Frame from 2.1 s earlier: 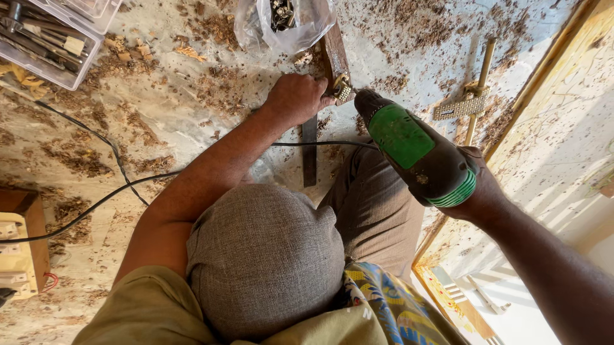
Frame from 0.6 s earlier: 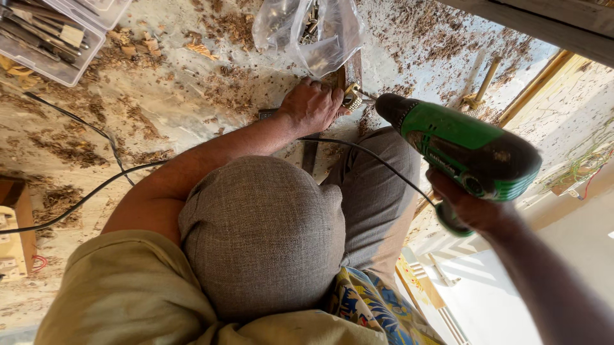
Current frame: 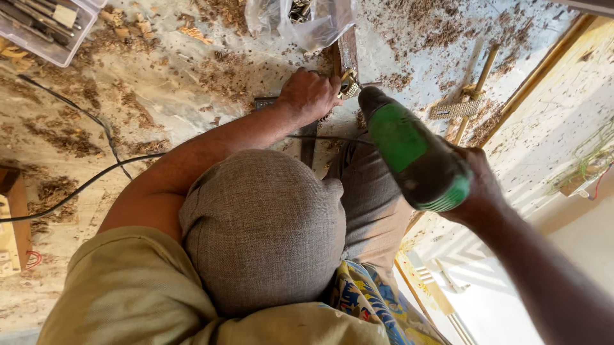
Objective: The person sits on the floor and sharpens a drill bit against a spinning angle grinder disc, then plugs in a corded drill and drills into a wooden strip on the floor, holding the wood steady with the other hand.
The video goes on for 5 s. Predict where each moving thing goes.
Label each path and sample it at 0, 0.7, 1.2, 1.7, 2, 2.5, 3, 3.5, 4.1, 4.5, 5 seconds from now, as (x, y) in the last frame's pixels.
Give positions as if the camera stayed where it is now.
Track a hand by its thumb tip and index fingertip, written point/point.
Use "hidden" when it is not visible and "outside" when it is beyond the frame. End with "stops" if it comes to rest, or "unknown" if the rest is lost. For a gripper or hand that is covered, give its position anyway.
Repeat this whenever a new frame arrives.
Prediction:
green and black corded drill: (411, 149) (448, 142) (408, 163) (412, 154) (432, 138) (447, 129) (427, 150) (437, 147) (457, 134) (420, 151) (433, 157)
left hand: (339, 105)/(322, 82) (344, 107)/(324, 85) (345, 107)/(328, 86) (350, 106)/(339, 78) (346, 97)/(332, 79) (343, 95)/(327, 84) (340, 117)/(327, 86) (340, 109)/(328, 84) (330, 93)/(327, 84) (330, 99)/(329, 89) (341, 98)/(335, 93)
right hand: (408, 186)/(412, 153) (410, 172)/(413, 164) (390, 185)/(393, 162) (394, 191)/(400, 155) (408, 170)/(415, 133) (411, 157)/(414, 149) (395, 173)/(396, 168) (395, 171)/(398, 166) (413, 164)/(417, 146) (402, 186)/(408, 155) (450, 172)/(441, 129)

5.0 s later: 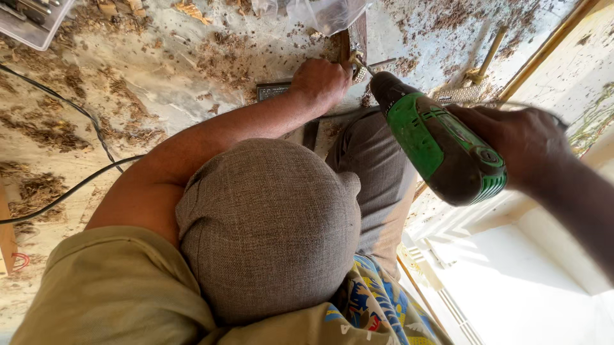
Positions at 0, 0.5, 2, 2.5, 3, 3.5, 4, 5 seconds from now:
green and black corded drill: (436, 142) (459, 131) (434, 123) (450, 104) (446, 110) (442, 103) (446, 108) (462, 109)
left hand: (337, 79)/(331, 74) (338, 74)/(331, 66) (319, 70)/(315, 57) (321, 67)/(314, 61) (323, 64)/(324, 46) (320, 63)/(318, 52) (330, 70)/(328, 63) (339, 66)/(334, 61)
right hand: (454, 158)/(446, 113) (495, 121)/(466, 87) (445, 152)/(442, 105) (430, 149)/(429, 97) (428, 140)/(430, 89) (430, 142)/(429, 101) (421, 140)/(424, 103) (428, 139)/(430, 126)

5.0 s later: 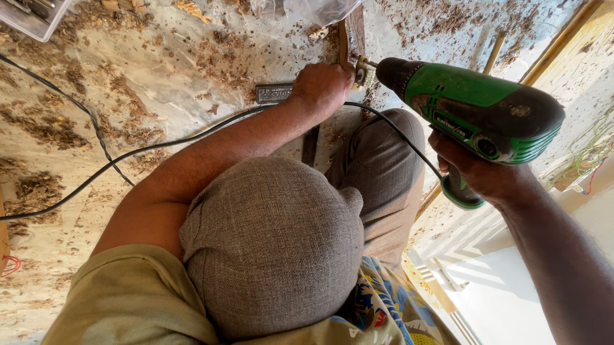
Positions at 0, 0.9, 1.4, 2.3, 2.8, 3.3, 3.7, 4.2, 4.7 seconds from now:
green and black corded drill: (468, 110) (439, 122) (474, 105) (471, 163) (390, 132) (386, 158) (275, 117) (213, 75) (216, 55)
small textured brass bracket: (364, 73) (362, 67) (360, 66) (336, 70) (310, 62) (320, 63) (320, 63) (320, 63) (316, 57)
thin metal file: hidden hidden hidden (351, 76) (324, 68) (194, 93) (145, 84) stops
left hand: (342, 76)/(337, 71) (340, 76)/(337, 70) (345, 78)/(331, 73) (313, 71)/(310, 61) (296, 73)/(292, 53) (178, 102)/(182, 94) (179, 121)/(180, 109) (213, 92)/(183, 67) (226, 84)/(209, 69)
right hand: (434, 142)/(435, 130) (424, 153)/(432, 113) (446, 146)/(447, 111) (450, 203)/(453, 175) (405, 141)/(418, 118) (396, 165)/(406, 142) (306, 130)/(298, 98) (267, 108)/(267, 73) (324, 57)/(326, 39)

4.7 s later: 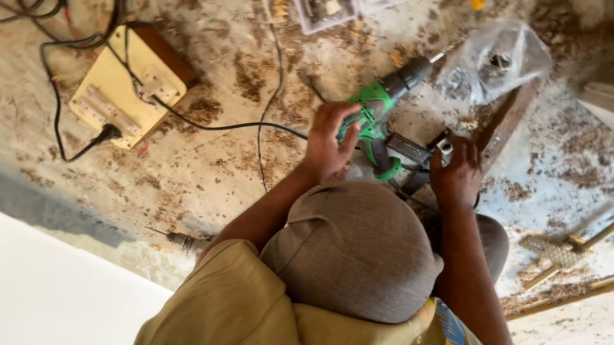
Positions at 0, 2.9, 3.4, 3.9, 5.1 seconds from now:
green and black corded drill: (374, 103) (364, 114) stops
small textured brass bracket: (444, 147) (446, 146) (446, 146) (418, 136) (430, 147)
silver screw: hidden hidden (426, 179) (453, 186) hidden
right hand: (438, 150)/(448, 137) (424, 186)/(435, 180) (419, 191)/(428, 181) (446, 199)/(453, 198) (447, 167)/(464, 155)

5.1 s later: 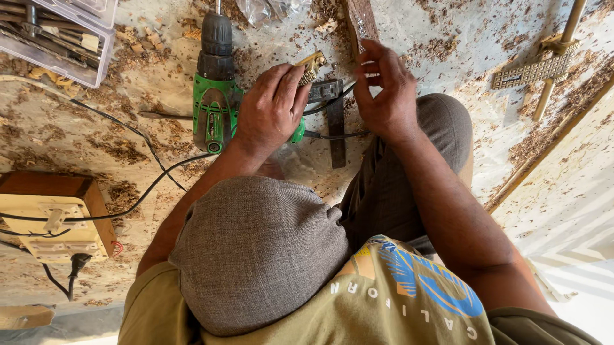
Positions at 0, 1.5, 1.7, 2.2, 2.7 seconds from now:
small textured brass bracket: (310, 68) (322, 55) stops
left hand: (310, 88)/(301, 66) (294, 70)/(286, 61) (201, 130)/(202, 134) (277, 151)/(273, 139) (254, 171)/(245, 153)
right hand: (356, 65)/(359, 43) (388, 63)/(386, 52) (379, 61)/(377, 63) (350, 46)/(348, 14) (391, 14)/outside

